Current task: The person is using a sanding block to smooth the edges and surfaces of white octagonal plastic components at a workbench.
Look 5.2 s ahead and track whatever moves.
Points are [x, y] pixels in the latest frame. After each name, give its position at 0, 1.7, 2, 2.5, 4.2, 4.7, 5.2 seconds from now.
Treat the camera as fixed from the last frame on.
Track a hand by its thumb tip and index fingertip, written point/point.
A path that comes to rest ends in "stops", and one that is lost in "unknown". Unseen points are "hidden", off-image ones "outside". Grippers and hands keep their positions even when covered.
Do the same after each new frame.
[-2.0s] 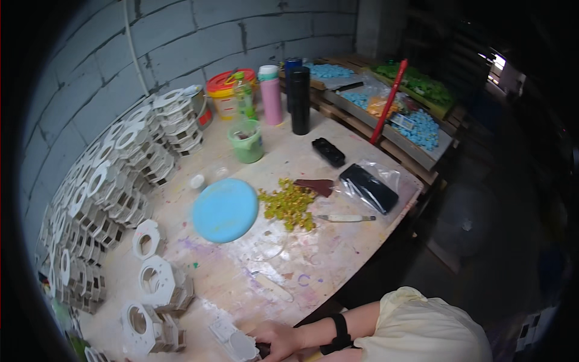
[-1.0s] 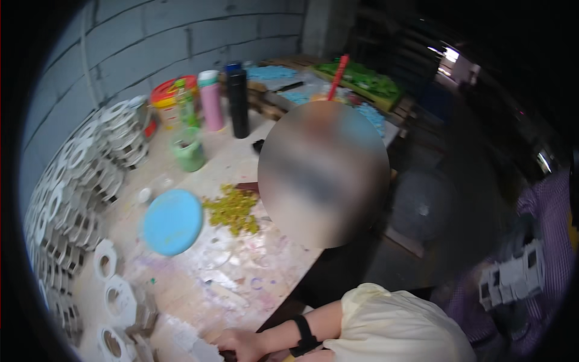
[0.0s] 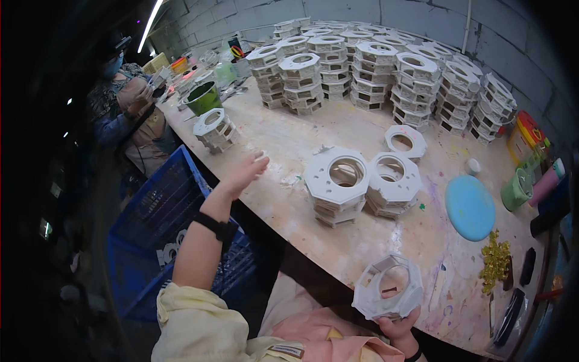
left hand: [265, 158]/[263, 155] [320, 199]/[316, 191] [321, 202]/[317, 192] [321, 209]/[316, 195] [316, 203]/[309, 189] stops
right hand: [376, 317]/[389, 295] [385, 311]/[408, 285] [386, 311]/[405, 288] [392, 304]/[411, 287] [372, 316]/[381, 297] stops

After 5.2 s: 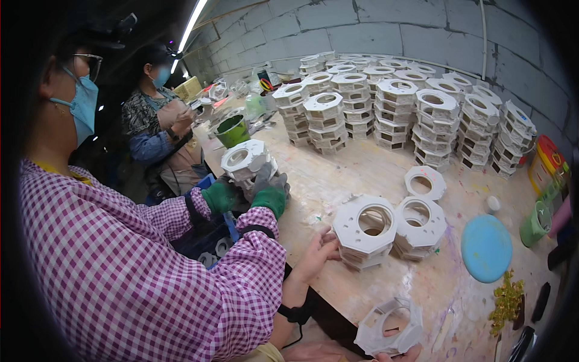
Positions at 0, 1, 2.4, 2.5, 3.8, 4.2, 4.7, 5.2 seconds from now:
white octagonal plastic component: [244, 160] [244, 160] [244, 160] [244, 160] [244, 156] [225, 144] [210, 148] [233, 155]
left hand: [335, 240]/[331, 228] [335, 243]/[333, 229] [297, 203]/[291, 198] [296, 199]/[287, 193] [257, 165]/[250, 150] [236, 156]/[225, 140] [218, 163]/[207, 144] [249, 167]/[239, 150]

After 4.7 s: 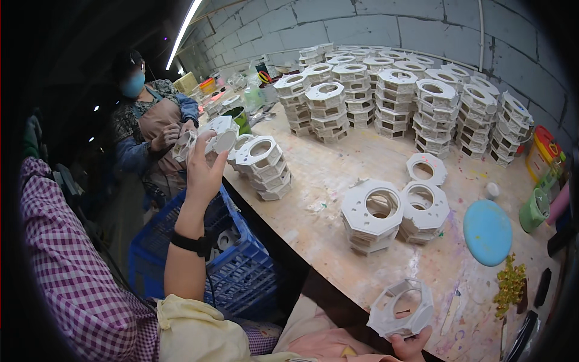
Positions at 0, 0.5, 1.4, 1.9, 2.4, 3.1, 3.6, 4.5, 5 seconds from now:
white octagonal plastic component: [401, 310] [400, 311] [408, 312] [412, 313] [413, 314] [410, 315] [457, 296] [443, 289] [443, 289]
white octagonal plastic component: [218, 136] [241, 144] [296, 220] stops
white octagonal plastic component: [259, 154] [259, 154] [259, 154] [260, 153] [237, 142] [297, 203] [289, 209] stops
white octagonal plastic component: [266, 170] [266, 170] [266, 170] [266, 170] [266, 170] [266, 170] [266, 170] [264, 163] [277, 182]
dark brown sanding block: hidden hidden hidden hidden hidden hidden hidden [456, 320] [445, 328]
left hand: [224, 153]/[213, 134] [254, 157]/[244, 140] [291, 220]/[282, 198] [261, 170]/[257, 157] [236, 152]/[231, 150] [294, 213]/[289, 209] [277, 218]/[270, 190] [271, 179]/[262, 161] [282, 210]/[274, 186]
right hand: [390, 334]/[400, 317] [391, 334]/[401, 317] [397, 341]/[419, 313] [401, 341]/[431, 314] [402, 343]/[434, 317] [402, 347]/[434, 319] [442, 330]/[465, 309] [445, 319]/[460, 308] [437, 325]/[447, 317]

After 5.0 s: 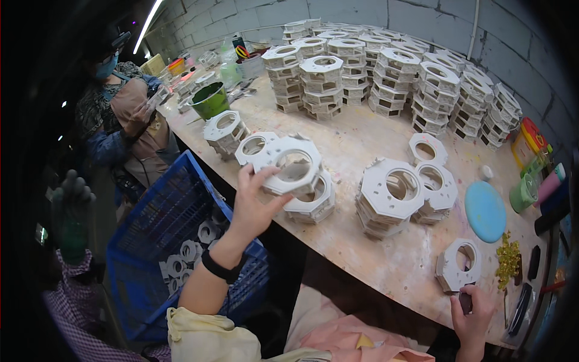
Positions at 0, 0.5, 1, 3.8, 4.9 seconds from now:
white octagonal plastic component: [288, 165] [296, 184] [296, 184] [296, 184] hidden
white octagonal plastic component: [268, 175] [268, 175] hidden [229, 139] hidden
left hand: [285, 197]/[275, 169] [265, 184]/[243, 159] [265, 168]/[272, 150] [234, 167]/[225, 150] unknown

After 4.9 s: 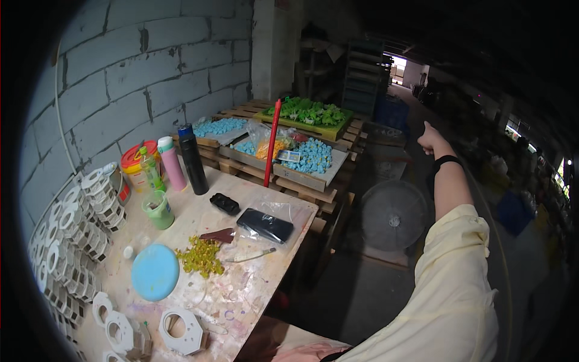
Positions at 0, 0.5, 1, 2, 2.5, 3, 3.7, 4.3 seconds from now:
dark brown sanding block: hidden hidden hidden [408, 144] hidden hidden [251, 298] [281, 237]
right hand: [423, 139]/[426, 119] [404, 142]/[402, 133] [250, 143]/[246, 138] [409, 154]/[416, 135] unknown

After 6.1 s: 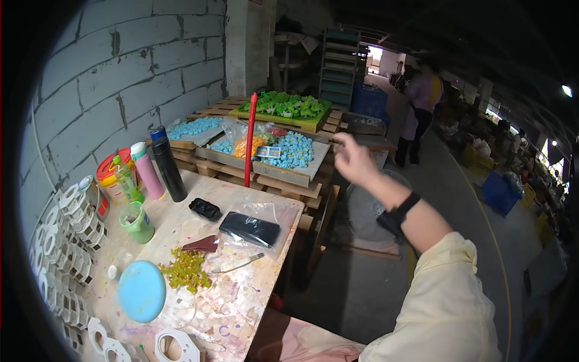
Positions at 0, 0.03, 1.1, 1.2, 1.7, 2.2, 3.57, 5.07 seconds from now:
dark brown sanding block: [337, 140] [334, 145] [227, 328] stops
right hand: [345, 153]/[342, 133] [334, 165]/[330, 145] [223, 334]/[210, 318] [223, 333]/[210, 317] [224, 333]/[216, 320] [227, 332]/[220, 318] [228, 334]/[219, 322] [224, 335]/[212, 320]

